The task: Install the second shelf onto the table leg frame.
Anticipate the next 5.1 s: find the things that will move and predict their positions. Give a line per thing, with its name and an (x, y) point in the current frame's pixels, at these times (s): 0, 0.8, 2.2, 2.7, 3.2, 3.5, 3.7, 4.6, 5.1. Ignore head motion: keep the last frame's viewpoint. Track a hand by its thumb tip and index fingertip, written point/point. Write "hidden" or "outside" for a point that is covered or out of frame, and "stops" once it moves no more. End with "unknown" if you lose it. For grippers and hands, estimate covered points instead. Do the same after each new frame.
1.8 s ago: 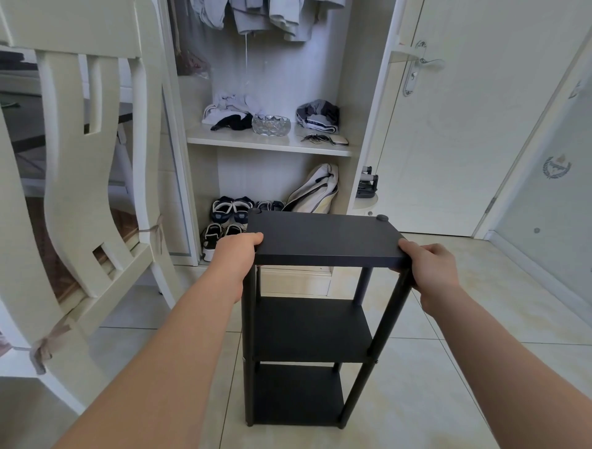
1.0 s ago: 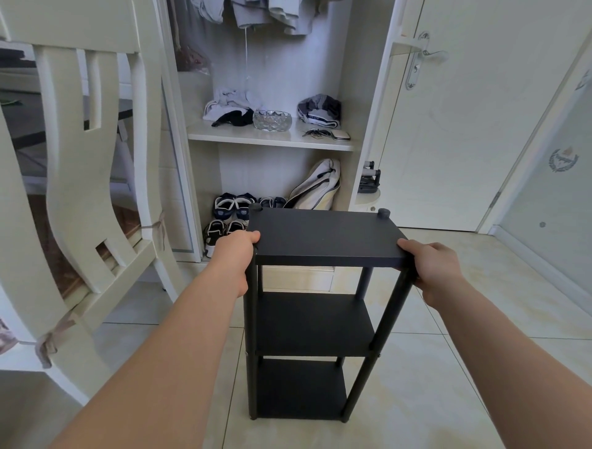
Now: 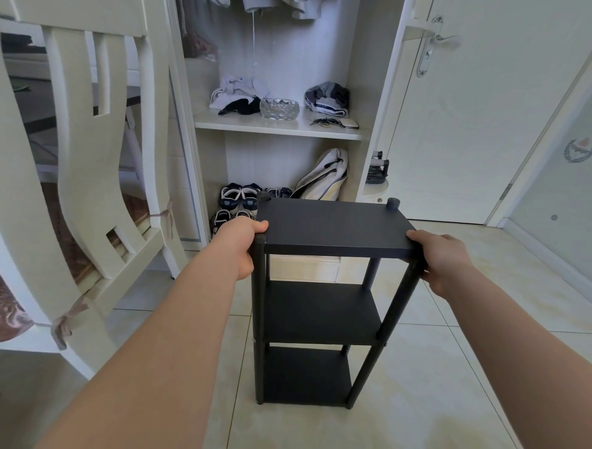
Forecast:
black four-legged rack frame: (319, 310) (321, 314) (320, 314) (321, 313) (321, 313) (320, 314) (327, 312) (378, 350) (320, 355)
black shelf panel: (335, 227) (335, 240) (333, 242) (332, 242) (329, 241) (333, 240) (350, 231) (476, 305) (414, 356)
left hand: (271, 229)/(269, 229) (284, 221)/(279, 230) (258, 248)/(266, 240) (255, 243)/(265, 238) (248, 302)/(265, 286) (280, 301)/(274, 308) (303, 286)/(294, 295) (421, 341)/(405, 338) (368, 347)/(356, 343)
right hand: (406, 233)/(416, 239) (414, 241)/(418, 245) (417, 257)/(413, 256) (418, 255)/(411, 256) (387, 225)/(383, 224) (358, 261)/(352, 246) (368, 262)/(365, 239) (514, 281)/(509, 282) (444, 344)/(444, 347)

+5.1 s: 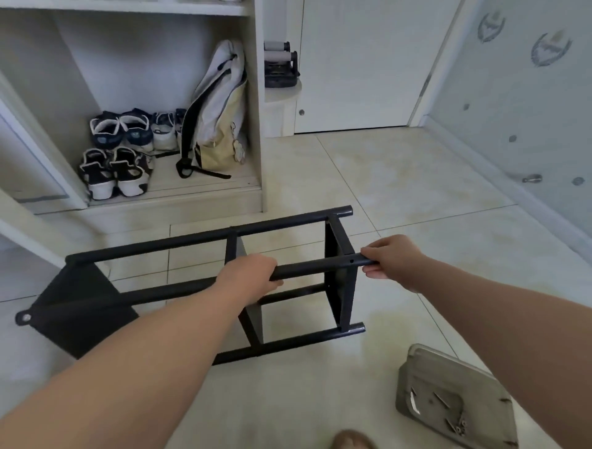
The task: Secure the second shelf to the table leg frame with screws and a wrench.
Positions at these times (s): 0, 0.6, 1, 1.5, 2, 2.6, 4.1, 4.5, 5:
black four-legged rack frame: (242, 294) (218, 291) (215, 288) (223, 296) (223, 296) (223, 296) (216, 268) stops
black shelf panel: (339, 270) (312, 279) (314, 286) (317, 277) (317, 277) (317, 277) (315, 281) stops
left hand: (283, 277)/(270, 276) (247, 300)/(248, 297) (293, 305)/(291, 289) (394, 357)/(372, 325) (394, 376)/(382, 363) (406, 392)/(405, 390) (327, 273)/(321, 288) (325, 272)/(319, 291) (323, 275)/(317, 292)
right hand: (362, 253)/(362, 257) (337, 280)/(341, 287) (383, 277)/(379, 253) (481, 366)/(473, 321) (443, 385)/(439, 381) (416, 389)/(412, 385) (344, 299)/(339, 297) (342, 299)/(340, 299) (334, 299)/(332, 301)

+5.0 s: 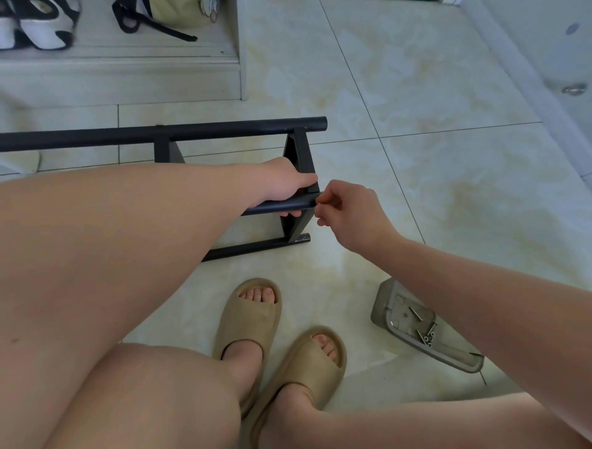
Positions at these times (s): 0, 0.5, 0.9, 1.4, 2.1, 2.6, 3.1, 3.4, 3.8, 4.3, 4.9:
black four-legged rack frame: (173, 160) (172, 160) (173, 159) (173, 162) (172, 163) (171, 162) (172, 164) (171, 162) (172, 161) (180, 198) (180, 198)
left hand: (313, 177)/(303, 199) (316, 177)/(302, 195) (317, 174)/(302, 191) (314, 174)/(301, 196) (308, 174)/(300, 198) (309, 173)/(301, 197) (310, 173)/(299, 199) (311, 170)/(300, 197) (313, 172)/(305, 197) (376, 184)/(369, 184) (397, 303)/(387, 307)
right hand: (325, 207)/(321, 209) (322, 205)/(324, 208) (320, 204)/(325, 205) (318, 200)/(321, 207) (317, 201)/(326, 206) (318, 199)/(323, 206) (319, 204)/(322, 208) (319, 204)/(324, 209) (313, 202)/(335, 209) (396, 257)/(406, 267) (431, 316)/(426, 313)

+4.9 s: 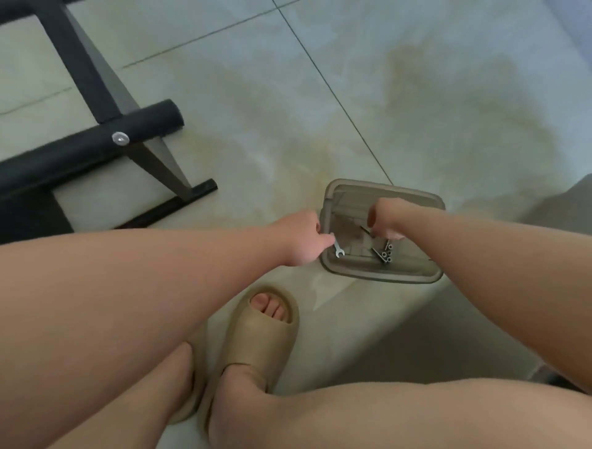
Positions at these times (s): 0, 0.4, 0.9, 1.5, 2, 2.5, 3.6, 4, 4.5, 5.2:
black four-legged rack frame: (28, 194) (28, 194) (28, 194) (28, 194) (28, 194) (13, 163) (57, 246) (54, 251) (51, 259) (52, 258)
black shelf panel: (116, 106) (116, 106) (116, 106) (116, 106) (116, 106) (130, 122) (183, 269) (181, 265) (193, 254) (197, 250)
silver screw: (120, 139) (120, 139) (120, 139) hidden hidden (144, 137) (194, 337) hidden hidden hidden
small metal nut: hidden hidden hidden (330, 165) outside hidden hidden hidden hidden hidden
left hand: (331, 237)/(320, 246) (329, 239)/(320, 249) (326, 238)/(318, 249) (241, 160)/(248, 178) (15, 110)/(78, 172) (27, 185)/outside (85, 401)/(21, 425) (31, 325)/(88, 318) (129, 296)/(146, 291) (164, 318)/(177, 307)
right hand: (381, 232)/(377, 230) (385, 248)/(381, 249) (373, 257)/(373, 252) (339, 169)/(334, 169) outside (127, 132)/(143, 96) (195, 353)/(204, 304) (120, 422)/(98, 225) (138, 406)/(111, 220) (143, 392)/(113, 229)

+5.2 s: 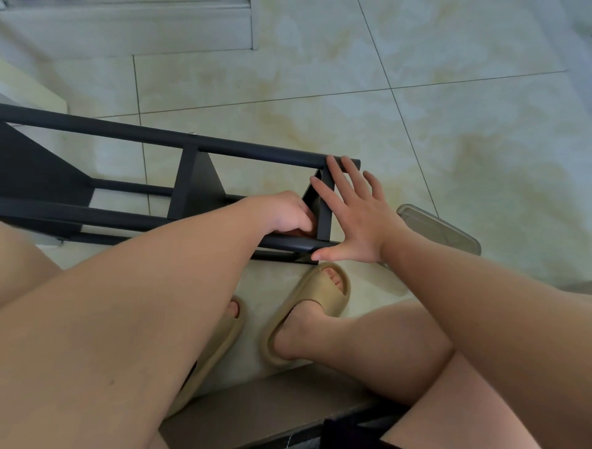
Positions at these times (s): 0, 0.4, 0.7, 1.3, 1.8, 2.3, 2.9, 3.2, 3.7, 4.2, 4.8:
left hand: (311, 232)/(311, 234) (311, 234)/(307, 234) (307, 234)/(304, 234) (311, 236)/(310, 241) stops

